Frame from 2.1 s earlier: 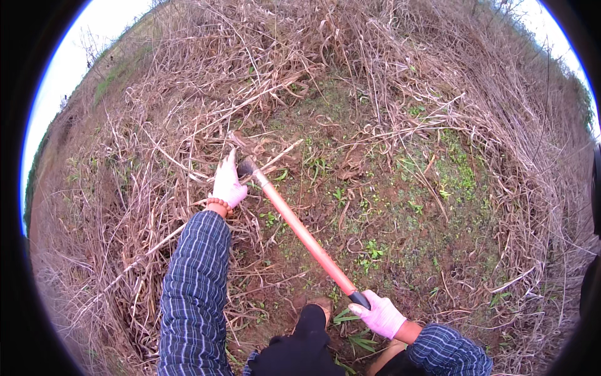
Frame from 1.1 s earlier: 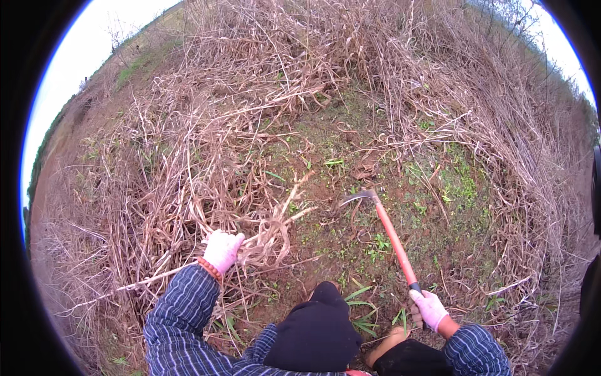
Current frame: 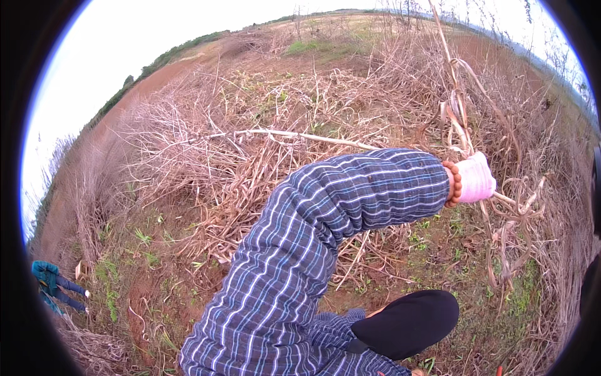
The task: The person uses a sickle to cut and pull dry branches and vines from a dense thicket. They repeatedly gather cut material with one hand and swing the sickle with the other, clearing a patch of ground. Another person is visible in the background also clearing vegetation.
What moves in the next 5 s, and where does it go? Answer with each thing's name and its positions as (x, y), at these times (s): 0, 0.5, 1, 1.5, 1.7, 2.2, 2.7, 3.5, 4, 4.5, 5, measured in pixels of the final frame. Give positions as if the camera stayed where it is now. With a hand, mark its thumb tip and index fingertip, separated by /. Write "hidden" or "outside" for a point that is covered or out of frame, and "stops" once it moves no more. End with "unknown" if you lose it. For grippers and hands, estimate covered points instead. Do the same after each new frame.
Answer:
sickle with orange handle: (500, 370) (500, 370) outside outside outside outside (507, 333) (481, 354) outside outside outside
bunch of dry leafy stalks: (474, 174) (404, 154) hidden hidden hidden hidden hidden hidden hidden hidden hidden
small bunch of thin twigs: (504, 281) (504, 281) (504, 281) (504, 281) (504, 281) (489, 285) (483, 281) (484, 290) (466, 206) (287, 123) hidden
left hand: (477, 193)/(478, 184) (402, 158)/(406, 154) (301, 221)/(302, 208) (454, 280)/(458, 277) (477, 297)/(485, 294) (485, 289)/(491, 285) (479, 286)/(479, 282) (476, 295)/(476, 293) (462, 206)/(465, 207) (279, 130)/(283, 121) (347, 191)/(350, 182)
right hand: outside outside outside outside outside outside (485, 356)/(479, 362) outside outside outside outside

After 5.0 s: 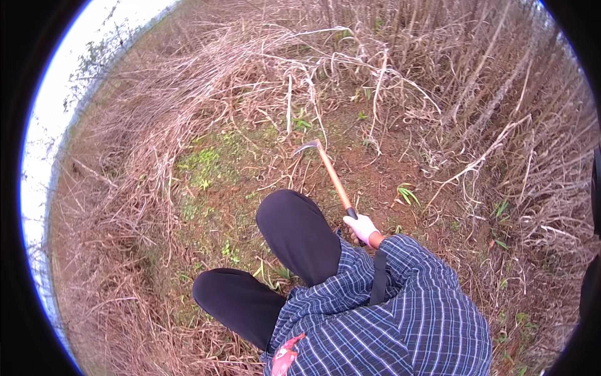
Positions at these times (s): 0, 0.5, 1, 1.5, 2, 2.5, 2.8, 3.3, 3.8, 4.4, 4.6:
sickle with orange handle: (334, 179) (366, 170) (456, 66) (360, 62) (318, 64) (310, 28) outside (526, 76) (529, 122) (470, 115) (462, 122)
bundle of long dry branches: (474, 94) (474, 94) (474, 94) (474, 94) (474, 94) (474, 94) (474, 94) (474, 94) (474, 94) outside outside
left hand: outside (217, 206)/(214, 206) (336, 307)/(336, 303) (343, 334)/(346, 327) (348, 313)/(352, 310) (325, 249)/(323, 241) (254, 130)/(256, 123) (366, 112)/(368, 105) (376, 110)/(380, 102) (425, 79)/(453, 66) (454, 49)/(484, 49)
right hand: (344, 219)/(349, 225) (366, 224)/(370, 227) (438, 128)/(431, 144) (358, 91)/(367, 107) (316, 85)/(324, 93) (310, 79)/(316, 86) (318, 71)/(327, 70) (479, 123)/(474, 126) (511, 139)/(503, 149) (457, 181)/(456, 188) (451, 192)/(454, 198)

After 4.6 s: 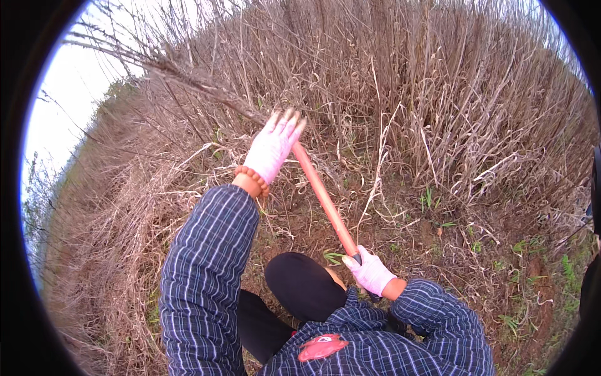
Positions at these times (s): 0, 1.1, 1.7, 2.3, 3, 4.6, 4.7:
sickle with orange handle: (322, 196) (361, 218) (360, 219) (390, 228) (394, 245) (388, 206) (388, 216)
bundle of long dry branches: (230, 102) (220, 213) (224, 230) (221, 236) (225, 247) (218, 255) (218, 256)
left hand: (280, 140)/(304, 118) (215, 215)/(212, 210) (217, 231)/(212, 229) (214, 246)/(209, 242) (217, 253)/(213, 248) (204, 261)/(202, 261) (200, 265)/(197, 265)
right hand: (342, 259)/(352, 255) (357, 231)/(357, 241) (358, 239)/(359, 249) (392, 268)/(394, 276) (401, 286)/(403, 294) (394, 235)/(401, 238) (397, 251)/(405, 254)

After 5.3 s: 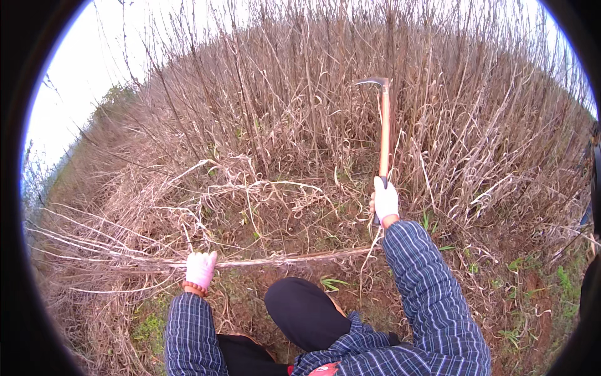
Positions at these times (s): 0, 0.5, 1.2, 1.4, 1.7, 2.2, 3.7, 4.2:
sickle with orange handle: (385, 141) (307, 145) (289, 254) (289, 261) (308, 221) (324, 219) (362, 205) (329, 196)
bundle of long dry branches: (221, 263) (218, 246) (218, 249) (221, 260) (224, 260) (241, 270) (227, 265) (222, 271)
left hand: (212, 261)/(212, 259) (234, 240)/(238, 222) (236, 245)/(235, 211) (237, 254)/(231, 226) (240, 254)/(236, 245) (257, 269)/(249, 261) (224, 266)/(223, 258) (221, 270)/(221, 263)
right hand: (375, 179)/(377, 188) (319, 189)/(325, 196) (335, 295)/(345, 290) (335, 303)/(344, 299) (348, 286)/(356, 283) (323, 269)/(332, 271) (374, 247)/(380, 236) (335, 216)/(339, 214)

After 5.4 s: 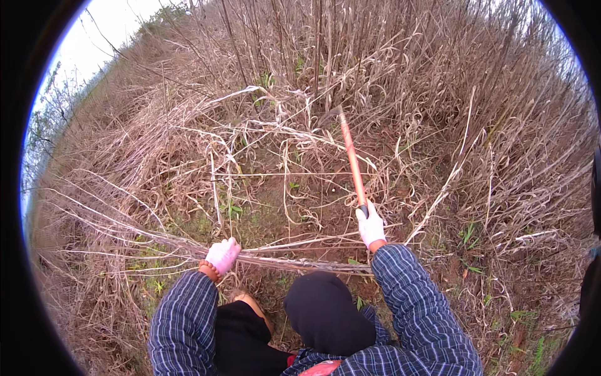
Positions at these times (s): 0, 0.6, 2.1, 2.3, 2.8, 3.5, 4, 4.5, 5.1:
sickle with orange handle: (353, 162) (331, 198) (346, 213) (343, 176) (335, 145) (339, 223) (333, 165) (351, 201) (380, 224)
bundle of long dry branches: (225, 255) (235, 259) (232, 262) (238, 269) (248, 259) (288, 199) (283, 222) (283, 228) (281, 239)
tangle of pale dry grass and leaves: (296, 134) (278, 137) (280, 187) (271, 146) (277, 167) (304, 174) (308, 196) (307, 196) (303, 196)
left hand: (231, 254)/(233, 251) (246, 259)/(248, 254) (247, 263)/(248, 260) (252, 269)/(253, 266) (267, 257)/(268, 253) (306, 214)/(308, 179) (302, 230)/(296, 221) (301, 230)/(298, 223) (294, 237)/(293, 234)
right hand: (359, 212)/(367, 200) (352, 252)/(360, 236) (361, 263)/(368, 247) (356, 231)/(366, 216) (345, 184)/(353, 168) (362, 271)/(367, 255) (354, 202)/(359, 187) (373, 252)/(380, 232) (404, 279)/(410, 261)

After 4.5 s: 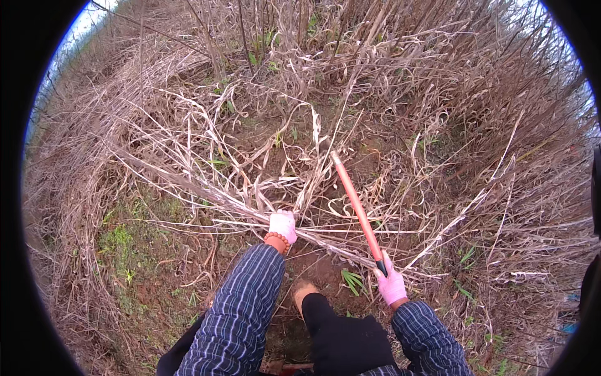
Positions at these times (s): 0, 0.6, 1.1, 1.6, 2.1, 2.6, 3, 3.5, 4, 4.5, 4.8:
sickle with orange handle: (357, 205) (384, 234) (371, 187) (378, 271) (432, 220) (405, 213) (400, 321) (476, 293) (377, 273) (417, 280) (423, 277)
bundle of long dry branches: (270, 222) (266, 233) (257, 261) (248, 267) (249, 271) (249, 270) (245, 265) (238, 266) (237, 267) (240, 268) (244, 267)
tangle of pale dry grass and leaves: (302, 185) (299, 189) (291, 213) (291, 228) (302, 228) (305, 231) (312, 229) (318, 228) (315, 228) (314, 233) (314, 233)
single long pale dry stalk: (477, 199) (477, 199) (477, 199) (477, 199) (477, 199) (477, 199) (477, 199) (477, 199) (442, 224) (470, 214) (466, 219)
left hand: (291, 226)/(289, 217) (281, 232)/(281, 229) (269, 259)/(269, 256) (261, 265)/(260, 262) (258, 270)/(257, 268) (256, 269)/(256, 266) (252, 264)/(251, 262) (241, 264)/(239, 262) (248, 266)/(245, 261) (250, 271)/(247, 267) (253, 265)/(251, 261)
right hand: (373, 270)/(385, 248) (400, 300)/(409, 282) (389, 269)/(401, 247) (391, 329)/(400, 312) (419, 283)/(435, 268) (401, 265)/(414, 250) (390, 370)/(405, 357) (438, 338)/(450, 330) (367, 328)/(382, 309) (400, 334)/(413, 318) (398, 317)/(407, 304)

